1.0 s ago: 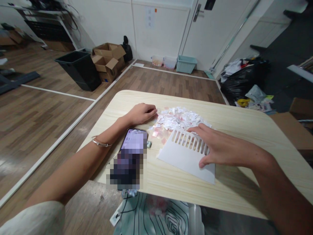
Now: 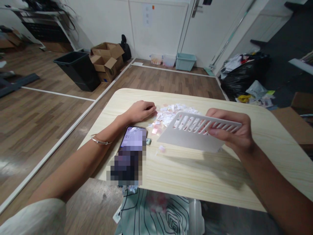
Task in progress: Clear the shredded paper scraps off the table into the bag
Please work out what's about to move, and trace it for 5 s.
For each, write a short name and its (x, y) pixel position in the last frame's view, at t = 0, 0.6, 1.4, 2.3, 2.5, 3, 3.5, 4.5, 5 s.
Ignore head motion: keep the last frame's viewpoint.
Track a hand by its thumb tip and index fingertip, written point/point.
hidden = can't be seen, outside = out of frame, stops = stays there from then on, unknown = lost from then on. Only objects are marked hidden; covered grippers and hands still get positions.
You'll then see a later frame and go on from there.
white slotted plastic scraper: (197, 131) (193, 136) (189, 130) (199, 138) (199, 142) (199, 146) (197, 141) (219, 139) (218, 147)
right hand: (205, 130)/(206, 131) (199, 133)/(198, 134) (198, 128)/(197, 126) (203, 132)/(214, 131) (202, 137)/(212, 135) (202, 139)/(210, 139) (203, 134)/(209, 135) (219, 136)/(231, 133) (226, 137)/(230, 138)

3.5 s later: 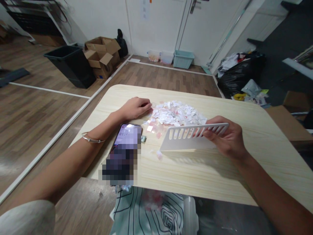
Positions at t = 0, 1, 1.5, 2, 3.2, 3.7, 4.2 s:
white slotted plastic scraper: (192, 138) (214, 136) (213, 143) (216, 143) (215, 157) (226, 181) (206, 148)
right hand: (197, 131)/(204, 132) (213, 133)/(226, 129) (221, 134)/(224, 135) (226, 139)/(222, 139) (218, 135)/(212, 121) (219, 156)/(217, 154) (212, 134)/(213, 126)

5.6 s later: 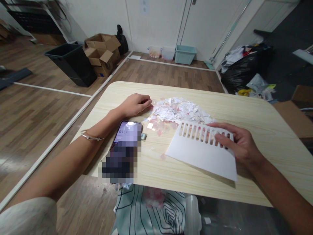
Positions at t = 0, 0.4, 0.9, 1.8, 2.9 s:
white slotted plastic scraper: (204, 149) (204, 151) (199, 154) (196, 158) (200, 169)
right hand: (209, 134)/(206, 128) (208, 135)/(204, 130) (206, 139)/(200, 131) (202, 145)/(197, 136) (205, 152)/(196, 145)

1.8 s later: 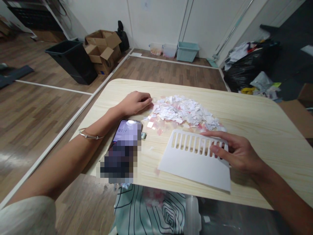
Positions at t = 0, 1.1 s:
white slotted plastic scraper: (198, 159) (201, 170)
right hand: (204, 146)/(198, 136) (206, 153)/(198, 145)

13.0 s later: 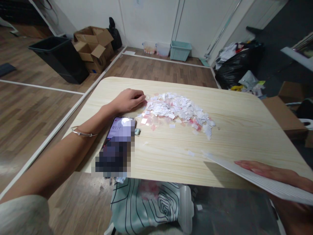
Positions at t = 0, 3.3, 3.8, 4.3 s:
white slotted plastic scraper: (259, 179) hidden hidden (262, 189)

